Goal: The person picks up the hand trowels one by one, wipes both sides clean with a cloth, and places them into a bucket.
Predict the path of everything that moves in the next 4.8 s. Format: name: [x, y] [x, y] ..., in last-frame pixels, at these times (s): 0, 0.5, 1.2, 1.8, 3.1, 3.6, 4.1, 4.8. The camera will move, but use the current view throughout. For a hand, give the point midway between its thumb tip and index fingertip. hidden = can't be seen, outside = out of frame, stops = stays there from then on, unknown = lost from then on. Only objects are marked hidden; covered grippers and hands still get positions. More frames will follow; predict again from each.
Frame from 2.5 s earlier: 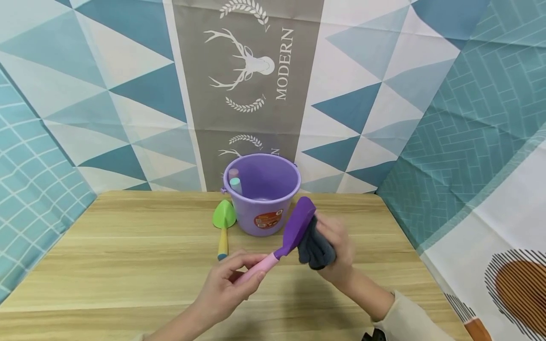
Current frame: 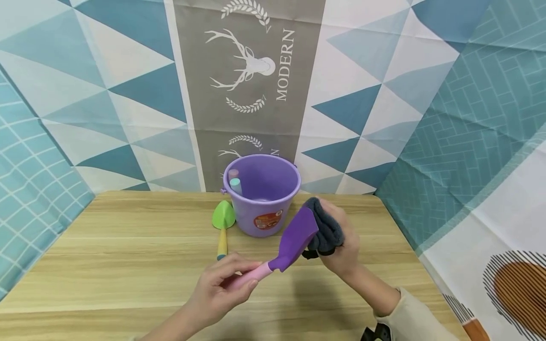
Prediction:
purple trowel with pink handle: [281, 260] [279, 254] [271, 239] [259, 231] [250, 199] [247, 191] [247, 188] [242, 185]
dark gray cloth: [323, 230] [299, 255] [290, 257] [295, 257] [299, 266] stops
left hand: [254, 279] [253, 274] [252, 260] [235, 253] [221, 215] [221, 198] [229, 185] [232, 177]
right hand: [310, 221] [289, 245] [282, 248] [281, 259] [283, 272] [284, 272] [284, 271] [279, 270]

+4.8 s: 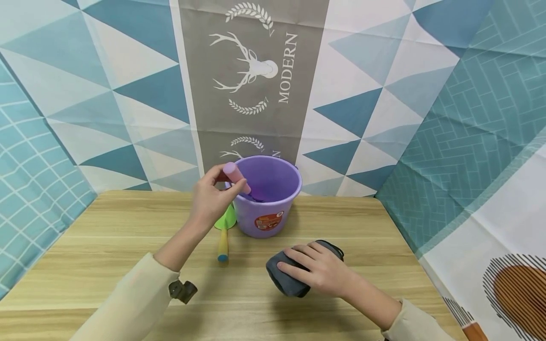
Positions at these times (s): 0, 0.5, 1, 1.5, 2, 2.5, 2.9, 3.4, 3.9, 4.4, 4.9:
left hand: [235, 178] [239, 177] [241, 177] [241, 178] [241, 181] [240, 185] [241, 187] [240, 187] [233, 188] [214, 200] [211, 223]

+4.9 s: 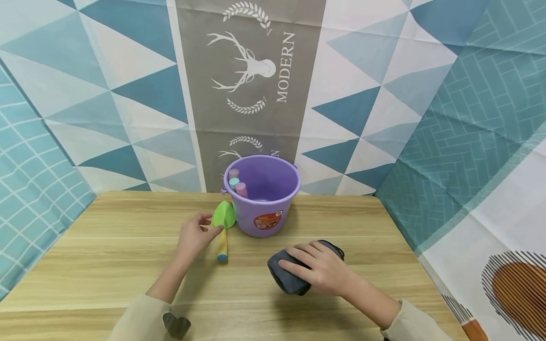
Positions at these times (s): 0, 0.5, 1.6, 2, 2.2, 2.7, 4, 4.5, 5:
green trowel with yellow handle: [224, 230] [224, 230] [222, 228] [220, 228] [219, 228] [212, 230] [215, 247] [232, 256] [243, 264]
dark gray cloth: [300, 267] [302, 268] [303, 270] [303, 271] [303, 270] [304, 269] [299, 264] [298, 260] [296, 256]
left hand: [210, 223] [214, 238] [213, 240] [210, 237] [209, 237] [203, 238] [198, 262] [213, 271] [224, 278]

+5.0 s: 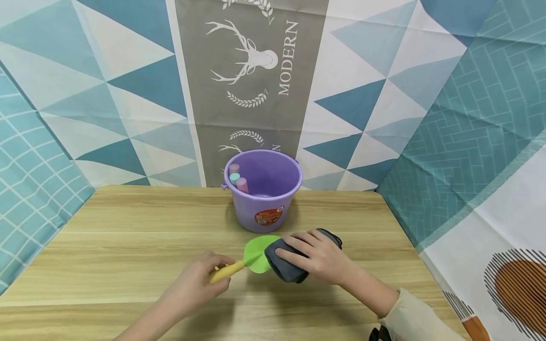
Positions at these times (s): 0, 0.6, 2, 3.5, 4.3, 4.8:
green trowel with yellow handle: [244, 262] [260, 264] [263, 261] [255, 254] [262, 252] [255, 252]
dark gray cloth: [299, 255] [297, 251] [306, 245] [320, 239] [306, 249] [322, 240]
left hand: [225, 276] [244, 277] [244, 276] [237, 270] [244, 269] [236, 269]
right hand: [279, 256] [271, 257] [276, 249] [290, 236] [275, 248] [292, 237]

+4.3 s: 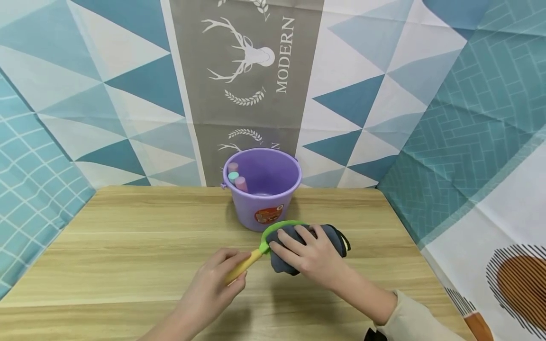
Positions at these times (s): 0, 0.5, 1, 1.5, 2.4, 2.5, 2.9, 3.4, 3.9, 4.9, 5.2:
green trowel with yellow handle: [260, 251] [253, 251] [261, 254] [255, 253] [255, 250] [252, 250] [251, 248] [257, 250] [253, 252] [252, 250] [249, 248]
dark gray cloth: [305, 247] [321, 238] [309, 243] [322, 236] [313, 244] [318, 240] [307, 244] [300, 247] [320, 233] [318, 238] [316, 231]
left hand: [242, 268] [235, 268] [243, 270] [235, 269] [235, 266] [233, 266] [233, 264] [239, 264] [233, 268] [232, 266] [229, 265]
right hand: [273, 247] [290, 236] [279, 240] [292, 234] [283, 242] [288, 237] [279, 242] [269, 245] [292, 234] [290, 236] [301, 231]

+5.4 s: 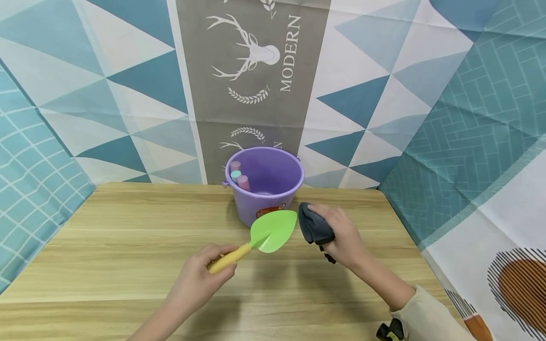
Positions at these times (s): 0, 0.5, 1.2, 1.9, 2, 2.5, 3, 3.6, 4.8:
green trowel with yellow handle: [253, 244] [261, 240] [270, 240] [271, 241] [271, 242] [270, 240] [274, 243] [271, 242] [275, 247]
dark gray cloth: [317, 229] [318, 225] [309, 231] [309, 229] [309, 232] [302, 243] [307, 241] [310, 228] [315, 220]
left hand: [231, 260] [242, 258] [253, 259] [253, 261] [254, 261] [253, 260] [257, 264] stops
right hand: [311, 221] [310, 213] [300, 226] [303, 222] [301, 225] [292, 241] [295, 241] [304, 224] [309, 214]

